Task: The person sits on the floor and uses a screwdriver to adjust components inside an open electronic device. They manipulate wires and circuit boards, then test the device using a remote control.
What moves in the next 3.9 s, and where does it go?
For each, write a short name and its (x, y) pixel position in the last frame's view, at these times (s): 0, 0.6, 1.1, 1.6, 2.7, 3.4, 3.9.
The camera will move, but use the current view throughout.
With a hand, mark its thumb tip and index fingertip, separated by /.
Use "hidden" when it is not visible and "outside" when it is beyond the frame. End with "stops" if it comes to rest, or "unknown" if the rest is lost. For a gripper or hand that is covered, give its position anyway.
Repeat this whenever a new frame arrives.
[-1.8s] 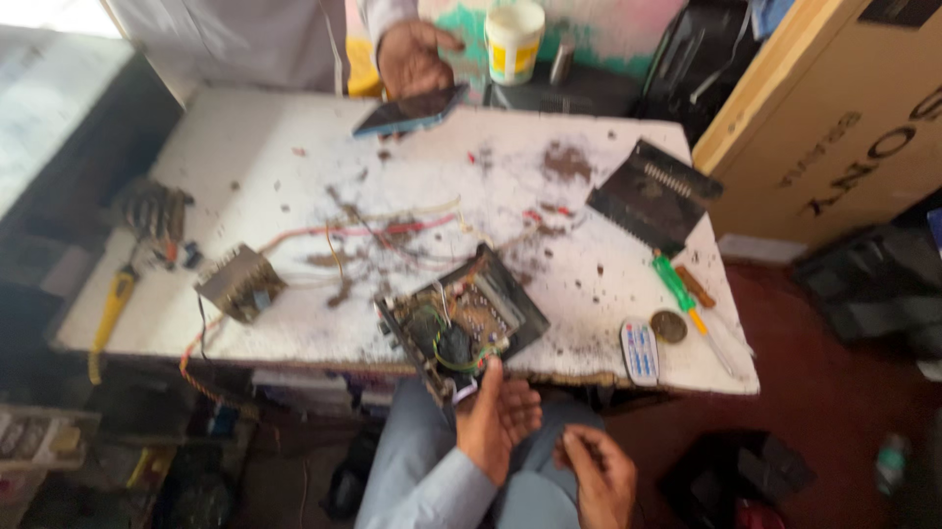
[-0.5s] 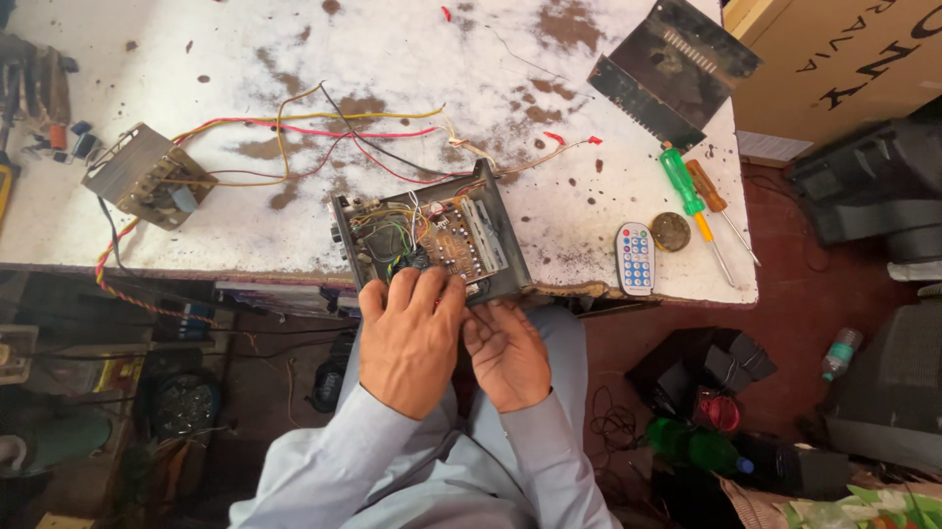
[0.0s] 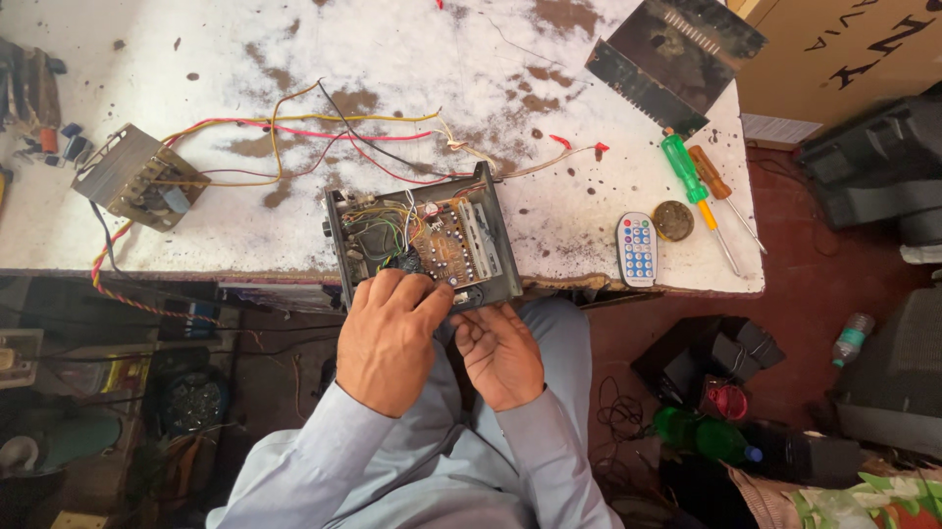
left hand: (429, 320)/(450, 288) (420, 317)/(440, 286) (421, 285)/(435, 267) (419, 278)/(439, 266) (449, 329)/(450, 310) (452, 331)/(451, 317) (441, 322)/(451, 300)

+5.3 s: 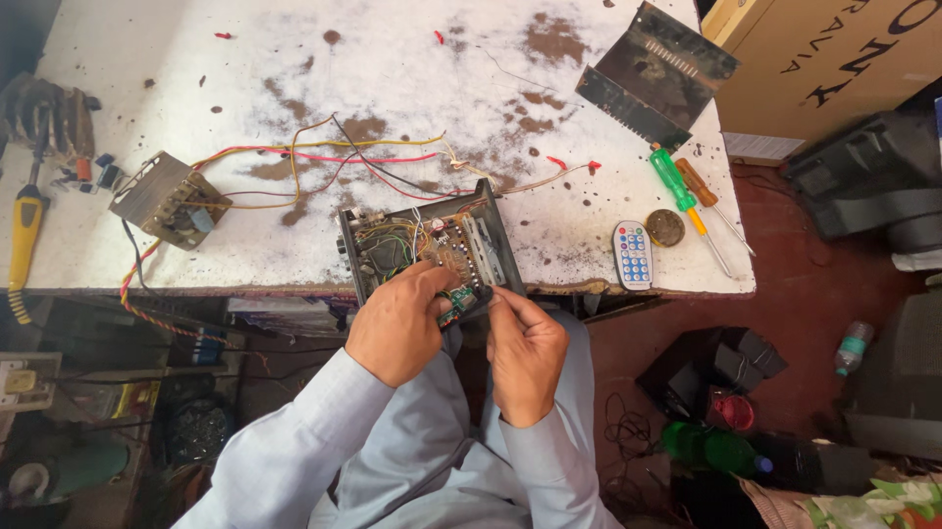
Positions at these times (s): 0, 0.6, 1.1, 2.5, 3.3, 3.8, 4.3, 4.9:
left hand: (444, 306)/(455, 287) (439, 308)/(453, 292) (436, 314)/(452, 297) (455, 335)/(472, 297) (461, 324)/(484, 295) (464, 324)/(467, 307) stops
right hand: (495, 298)/(486, 288) (496, 302)/(487, 293) (492, 306)/(480, 297) (518, 352)/(514, 338) (508, 331)/(496, 316) (492, 312)/(487, 296) stops

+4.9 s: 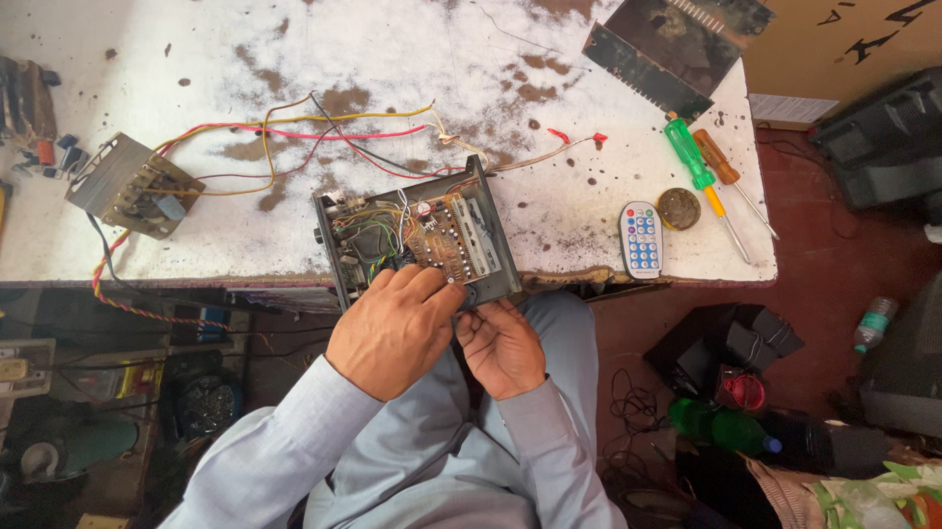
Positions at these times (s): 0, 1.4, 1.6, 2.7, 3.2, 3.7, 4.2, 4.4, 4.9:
open black electronic device chassis: (417, 237) (417, 238) (416, 241) (395, 229) (388, 229) (417, 246) stops
left hand: (447, 327)/(452, 302) (444, 315)/(463, 289) (447, 318)/(466, 289) (623, 181)/(640, 183) (634, 173)/(643, 172) (479, 326)/(475, 313) (493, 315)/(491, 302) (490, 322)/(489, 307) (494, 326)/(489, 308)
right hand: (485, 301)/(481, 285) (485, 305)/(480, 285) (484, 304)/(481, 286) (488, 304)/(485, 305) (480, 311)/(475, 296) (498, 303)/(480, 288) stops

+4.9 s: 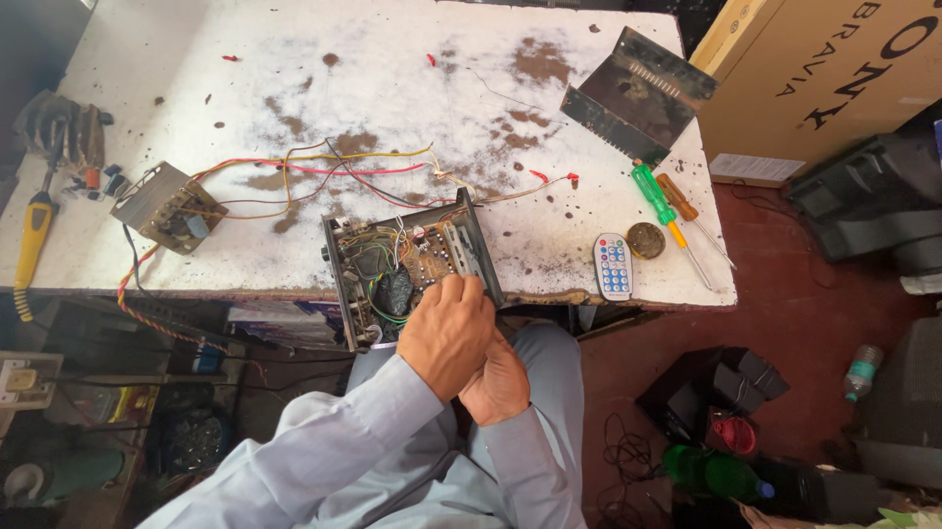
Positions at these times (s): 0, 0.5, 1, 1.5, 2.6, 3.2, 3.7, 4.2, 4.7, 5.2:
open black electronic device chassis: (411, 266) (413, 265) (413, 265) (413, 267) (412, 263) (415, 263) (417, 266) (423, 265) (427, 261) (430, 254)
left hand: (476, 332)/(473, 315) (474, 332)/(473, 316) (471, 328)/(470, 313) (470, 341)/(472, 309) (450, 326)/(462, 310) (453, 328)/(458, 315) (459, 333)/(457, 322) (464, 344)/(466, 321) (476, 323)/(479, 294) (481, 311)/(478, 276)
right hand: (484, 326)/(472, 307) (481, 326)/(470, 312) (481, 328)/(471, 312) (481, 326)/(469, 311) (473, 319)/(459, 305) (472, 319)/(451, 304) (476, 323)/(459, 306) (477, 324)/(478, 305) (498, 299)/(479, 304) (495, 297)/(497, 262)

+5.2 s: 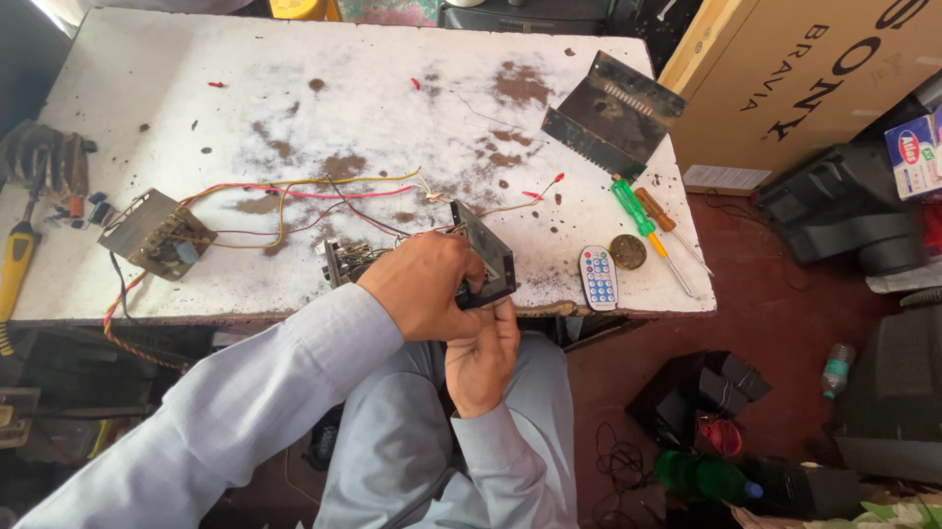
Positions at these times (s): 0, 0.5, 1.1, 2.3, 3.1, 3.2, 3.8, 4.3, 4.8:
open black electronic device chassis: (421, 267) (421, 268) (424, 247) (410, 243) stops
green-handled screwdriver: (651, 235) (651, 235) (651, 235) (651, 235) (651, 235) (651, 235) (651, 235) (641, 219) (575, 260)
left hand: (473, 320)/(469, 286) (470, 321)/(467, 287) (467, 224)/(458, 217) (451, 213)/(449, 212) (455, 215)/(457, 201) stops
right hand: (485, 307)/(485, 272) (499, 307)/(478, 283) (491, 224)/(478, 232) (474, 215)/(473, 219) (463, 213)/(470, 207) (467, 213)/(473, 213) (479, 207)/(478, 228) (632, 224)/(645, 211) (593, 271)/(666, 258)

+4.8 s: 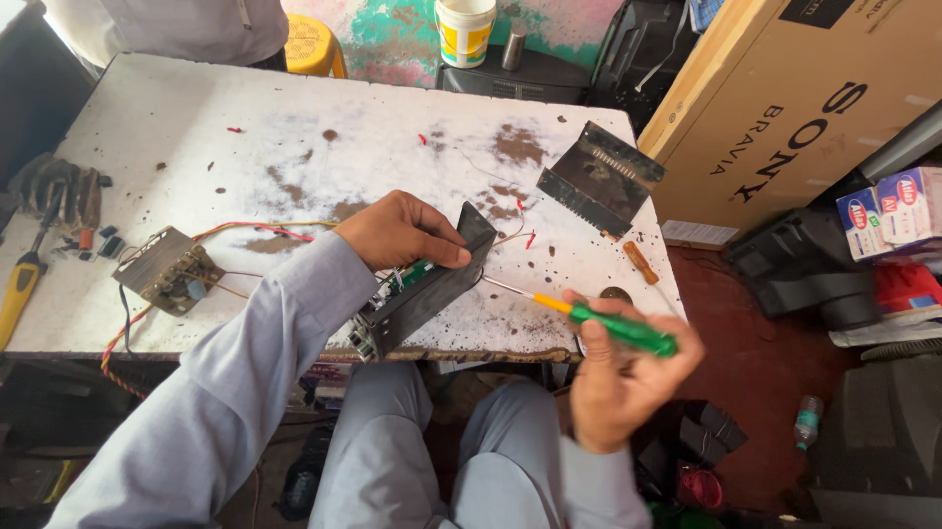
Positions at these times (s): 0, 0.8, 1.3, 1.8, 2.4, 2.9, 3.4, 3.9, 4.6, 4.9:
green-handled screwdriver: (578, 313) (557, 317) (551, 324) (534, 335) (538, 331) (545, 326) (547, 325) (549, 323) (535, 333) (534, 330)
right hand: (592, 322)/(659, 312) (571, 333)/(625, 340) (572, 337)/(591, 346) (544, 357)/(554, 327) (546, 335)/(544, 363) (550, 329)/(553, 350) (553, 329)/(554, 351) (551, 332)/(561, 349) (548, 335)/(546, 370) (547, 329)/(533, 343)

